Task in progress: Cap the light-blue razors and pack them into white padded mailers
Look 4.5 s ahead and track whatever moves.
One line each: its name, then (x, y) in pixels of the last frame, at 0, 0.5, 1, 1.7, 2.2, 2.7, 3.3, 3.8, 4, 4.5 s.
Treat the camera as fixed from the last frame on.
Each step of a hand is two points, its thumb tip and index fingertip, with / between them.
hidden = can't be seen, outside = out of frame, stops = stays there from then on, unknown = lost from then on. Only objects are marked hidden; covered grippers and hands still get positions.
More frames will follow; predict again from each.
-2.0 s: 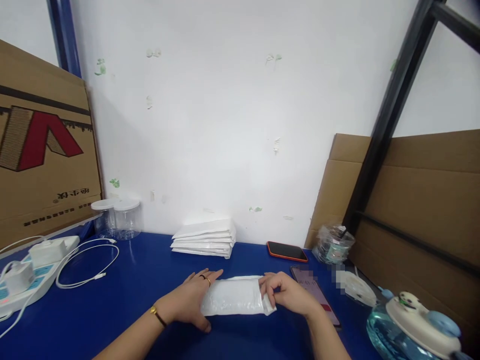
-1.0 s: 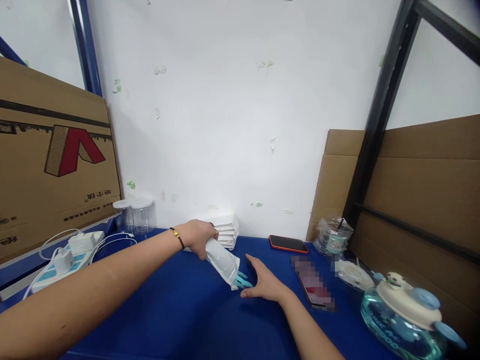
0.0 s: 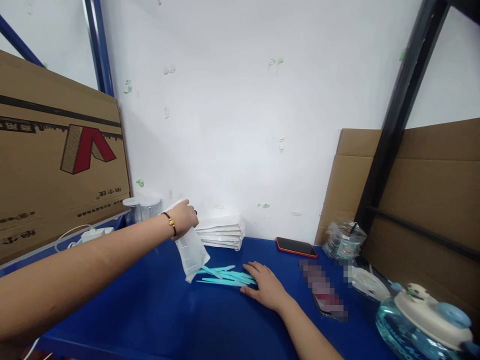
white padded mailer: (187, 245) (176, 230) (184, 229) (200, 246) (210, 253) (175, 257) (173, 256) stops
bunch of light-blue razors: (227, 277) (222, 280) (221, 281) (222, 278) (222, 278) (222, 278) (224, 276) (225, 281) (228, 282) (239, 279)
left hand: (174, 236)/(190, 231) (167, 219)/(180, 218) (175, 222)/(186, 222) (183, 252)/(192, 243) (196, 257)/(207, 243) (164, 261)/(176, 242) (184, 261)/(188, 246) (232, 296)/(236, 271) (247, 296)/(252, 276) (236, 298)/(242, 268)
right hand: (242, 291)/(243, 266) (242, 296)/(242, 267) (242, 296)/(242, 267) (253, 260)/(252, 245) (235, 263)/(231, 256) (266, 263)/(265, 268) (251, 284)/(247, 269) (242, 300)/(243, 264) (247, 274)/(246, 256) (262, 254)/(255, 251)

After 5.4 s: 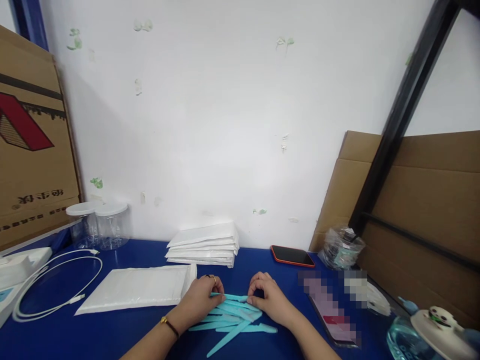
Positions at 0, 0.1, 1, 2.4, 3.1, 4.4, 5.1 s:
left hand: (221, 298)/(222, 297) (220, 291)/(220, 292) (220, 288)/(218, 291) (226, 302)/(221, 301) (225, 302)/(222, 301) (218, 311)/(215, 312) (229, 326)/(225, 316)
right hand: (248, 300)/(249, 299) (252, 298)/(255, 298) (259, 298)/(262, 299) (248, 308)/(253, 311) (246, 305)/(249, 308) (254, 297)/(255, 300) (248, 312)/(251, 306)

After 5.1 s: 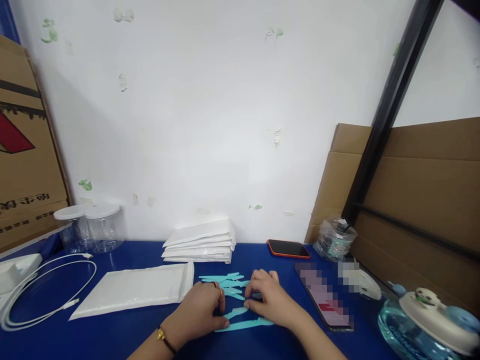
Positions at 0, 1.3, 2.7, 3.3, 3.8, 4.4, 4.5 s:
light-blue razor: hidden hidden hidden (233, 311) (231, 338) stops
light-blue razor: hidden hidden hidden hidden (220, 303) (229, 306) (229, 307)
translucent razor cap: hidden hidden (254, 280) (250, 309) (255, 344) stops
translucent razor cap: hidden hidden hidden hidden (270, 298) (248, 305) (247, 306)
left hand: (228, 320)/(223, 311) (221, 286)/(219, 293) (226, 286)/(222, 299) (230, 314)/(230, 323) (215, 303)/(216, 303) (224, 307)/(223, 307) (224, 307)/(224, 307)
right hand: (246, 305)/(249, 300) (276, 287)/(275, 290) (257, 277)/(252, 278) (249, 308)/(251, 312) (281, 301)/(275, 300) (255, 309)/(254, 311) (255, 310)/(253, 312)

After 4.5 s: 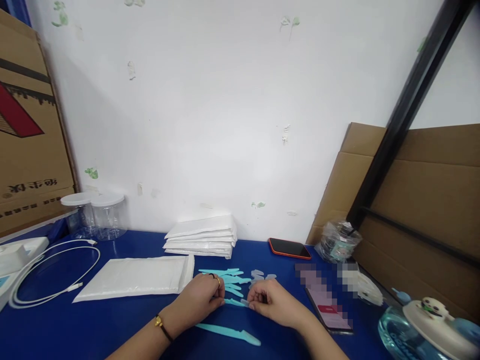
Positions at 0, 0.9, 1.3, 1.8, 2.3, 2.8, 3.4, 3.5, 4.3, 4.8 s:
light-blue razor: (227, 301) (227, 320) stops
light-blue razor: hidden hidden hidden (224, 290) (229, 301) (229, 311) stops
light-blue razor: hidden hidden hidden hidden hidden hidden (222, 291) (223, 292) (227, 305) (227, 305)
translucent razor cap: (245, 302) (250, 324) stops
translucent razor cap: hidden hidden (260, 295) (263, 300) (252, 301) (250, 313) stops
translucent razor cap: hidden hidden hidden hidden hidden (255, 283) (249, 288) (249, 292) (247, 307) (247, 307)
left hand: (222, 301)/(222, 301) (212, 288)/(213, 280) (211, 282)/(210, 282) (219, 293)/(217, 295) (220, 302)/(219, 303) (222, 296)/(222, 291) (217, 291)/(217, 292) (217, 292)/(217, 294) (218, 284)/(226, 281) (222, 283)/(220, 290)
right hand: (253, 307)/(251, 308) (276, 285)/(269, 287) (267, 298)/(263, 295) (266, 307)/(264, 305) (256, 306)/(257, 306) (262, 291)/(259, 293) (255, 291)/(254, 294) (253, 295)/(253, 297) (279, 285)/(270, 284) (266, 299)/(262, 297)

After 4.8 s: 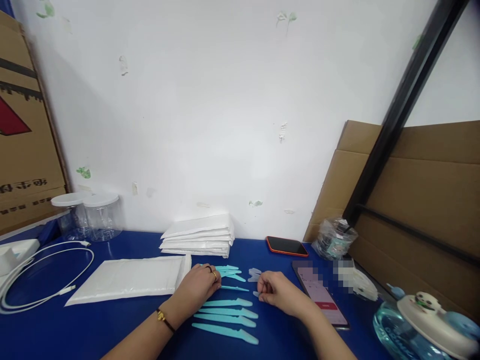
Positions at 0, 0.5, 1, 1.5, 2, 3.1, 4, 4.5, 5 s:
light-blue razor: (225, 287) (224, 291) (224, 291) (226, 297) stops
light-blue razor: hidden hidden hidden hidden (220, 280) (225, 289) (225, 295) stops
translucent razor cap: (257, 294) (253, 291) (255, 293) (243, 298) (246, 305) stops
translucent razor cap: hidden hidden hidden hidden (250, 282) (244, 291) (243, 296) stops
translucent razor cap: hidden hidden hidden hidden hidden hidden (260, 275) (245, 286) (244, 292)
left hand: (220, 282)/(217, 290) (220, 287)/(217, 294) (221, 288)/(217, 295) (224, 293)/(222, 299) (215, 280)/(213, 283) (218, 286)/(221, 294) (215, 281)/(218, 282) (217, 283)/(217, 285) (218, 282)/(220, 277)
right hand: (264, 298)/(260, 295) (262, 295)/(252, 291) (264, 294)/(260, 294) (247, 303)/(247, 305) (258, 283)/(254, 284) (251, 292)/(247, 297) (266, 276)/(262, 278) (253, 289)/(253, 290) (252, 278)/(251, 282)

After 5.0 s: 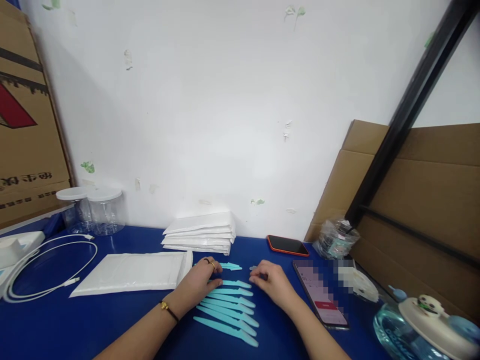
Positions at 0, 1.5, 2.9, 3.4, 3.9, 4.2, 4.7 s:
white padded mailer: (133, 272) (133, 272) (133, 272) (133, 272) (133, 272) (138, 274) (141, 285)
bunch of light-blue razors: hidden hidden hidden (244, 287) (217, 306) (228, 300) (235, 292)
translucent razor cap: (253, 270) (244, 283) (244, 283) hidden hidden hidden hidden
translucent razor cap: hidden (266, 273) (242, 278) hidden hidden hidden hidden
right hand: (253, 275)/(251, 279) (265, 267)/(259, 267) (247, 278)/(243, 274) (254, 269)/(251, 265) (237, 335)/(232, 273) (236, 334)/(227, 290) (253, 312)/(241, 295)

